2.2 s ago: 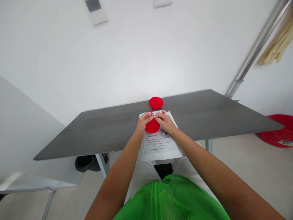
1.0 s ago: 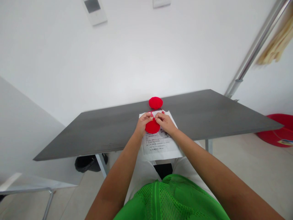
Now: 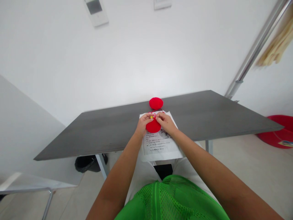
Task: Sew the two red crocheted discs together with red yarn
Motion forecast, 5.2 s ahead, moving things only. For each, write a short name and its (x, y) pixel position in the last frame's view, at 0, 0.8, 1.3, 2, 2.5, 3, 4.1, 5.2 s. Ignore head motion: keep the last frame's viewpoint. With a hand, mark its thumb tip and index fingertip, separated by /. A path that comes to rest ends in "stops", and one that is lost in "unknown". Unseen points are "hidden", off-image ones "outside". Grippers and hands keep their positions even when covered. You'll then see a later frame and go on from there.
red crocheted disc with yellow stitch marker: (153, 125) (155, 123) (152, 121) (155, 117) (156, 116) (155, 114) (154, 115) (153, 116)
left hand: (154, 119)/(152, 116) (154, 117)/(153, 116) (146, 112)/(148, 112) (150, 113)/(150, 117) (156, 117)/(154, 120) (150, 112)/(153, 119) (159, 121)/(155, 123) (157, 118)/(153, 120)
right hand: (156, 119)/(158, 121) (155, 115)/(155, 114) (154, 116)/(153, 113) (157, 114)/(156, 112) (160, 109)/(161, 117) (159, 110)/(160, 120) (159, 110)/(159, 122) (158, 111)/(159, 119)

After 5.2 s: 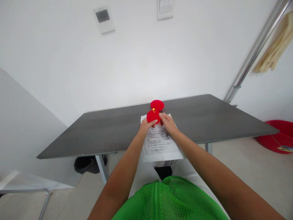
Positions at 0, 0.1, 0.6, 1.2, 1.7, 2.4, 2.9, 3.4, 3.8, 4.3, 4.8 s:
red crocheted disc with yellow stitch marker: (153, 117) (154, 117) (154, 117) (154, 119) (154, 119) (155, 117) (153, 123) (153, 124) (153, 124) (152, 124) (152, 121)
left hand: (157, 119)/(154, 122) (158, 120)/(154, 122) (158, 123)/(155, 123) (153, 116)/(154, 115) (151, 115)/(153, 120) (152, 116)/(152, 118) (153, 118)/(152, 117) (154, 118)/(153, 117) (154, 119)/(152, 118) (153, 119)/(151, 117) (150, 116)/(150, 116)
right hand: (159, 113)/(160, 121) (159, 112)/(159, 121) (159, 113)/(160, 121) (158, 114)/(159, 120) (159, 113)/(160, 121) (158, 114)/(159, 120) (154, 119)/(156, 123) (157, 118)/(156, 118) (158, 119)/(156, 116) (158, 120)/(156, 119) (156, 118)/(157, 118)

